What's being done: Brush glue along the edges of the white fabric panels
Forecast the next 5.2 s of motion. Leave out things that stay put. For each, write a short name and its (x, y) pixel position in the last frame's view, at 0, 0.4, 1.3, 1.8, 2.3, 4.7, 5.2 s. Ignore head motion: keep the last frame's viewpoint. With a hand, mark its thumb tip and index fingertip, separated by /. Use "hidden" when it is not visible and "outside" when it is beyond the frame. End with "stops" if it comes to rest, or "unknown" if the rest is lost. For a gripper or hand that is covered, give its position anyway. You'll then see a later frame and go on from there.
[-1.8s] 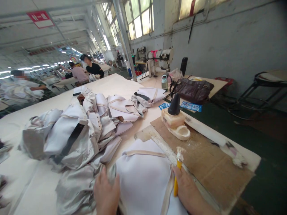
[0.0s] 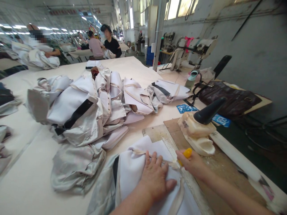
yellow-handled glue brush: (183, 156) (188, 168) (209, 203) outside outside (255, 189) (242, 173)
white fabric panel with grey lining: (143, 178) (144, 181) (146, 186) (148, 195) (150, 200) (149, 148) (146, 179)
left hand: (178, 183)/(170, 165) (178, 183)/(171, 172) (182, 199)/(180, 182) (182, 200)/(178, 182) (183, 201)/(179, 183) (128, 166)/(124, 127) outside/(171, 205)
right hand: (175, 151)/(180, 161) (179, 159)/(187, 171) (195, 188)/(200, 204) outside outside (247, 177)/(240, 179) (231, 164)/(223, 164)

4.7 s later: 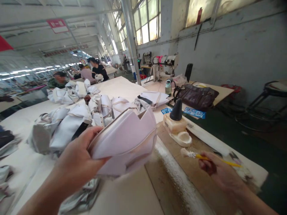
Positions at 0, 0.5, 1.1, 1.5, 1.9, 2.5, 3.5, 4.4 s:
yellow-handled glue brush: (210, 159) (198, 150) (153, 133) (167, 147) (156, 139) (157, 135) (162, 145) (179, 162)
white fabric panel with grey lining: (123, 143) (137, 176) (136, 167) (136, 168) (136, 169) (135, 166) (139, 177) (140, 179)
left hand: (109, 155)/(107, 134) (160, 203)/(160, 192) (161, 169)/(159, 158) (159, 168)/(158, 156) (159, 168)/(158, 157) (159, 169)/(157, 157) (157, 167)/(157, 159) (158, 166)/(157, 159)
right hand: (203, 152)/(202, 156) (190, 145)/(188, 147) (148, 133)/(149, 136) (163, 150)/(165, 153) (153, 139)/(153, 142) (152, 135)/(154, 139) (158, 144)/(159, 148) (171, 161)/(174, 167)

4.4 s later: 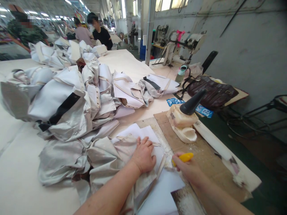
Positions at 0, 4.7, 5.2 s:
white fabric panel with grey lining: (134, 167) (70, 102) (70, 102)
white fabric panel with grey lining: hidden (127, 170) (141, 168)
left hand: (156, 158)/(156, 150) (114, 158)/(118, 150) (150, 159)/(152, 144)

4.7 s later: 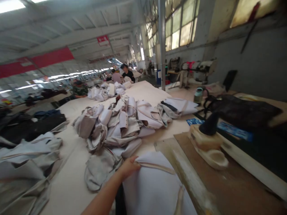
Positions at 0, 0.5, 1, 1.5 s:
yellow-handled glue brush: hidden hidden (267, 188) (230, 157)
white fabric panel with grey lining: (153, 185) (166, 184) (162, 176) (164, 171)
left hand: (142, 170)/(145, 165) (174, 177)/(176, 163) (187, 188)/(184, 173) (182, 187)/(182, 173)

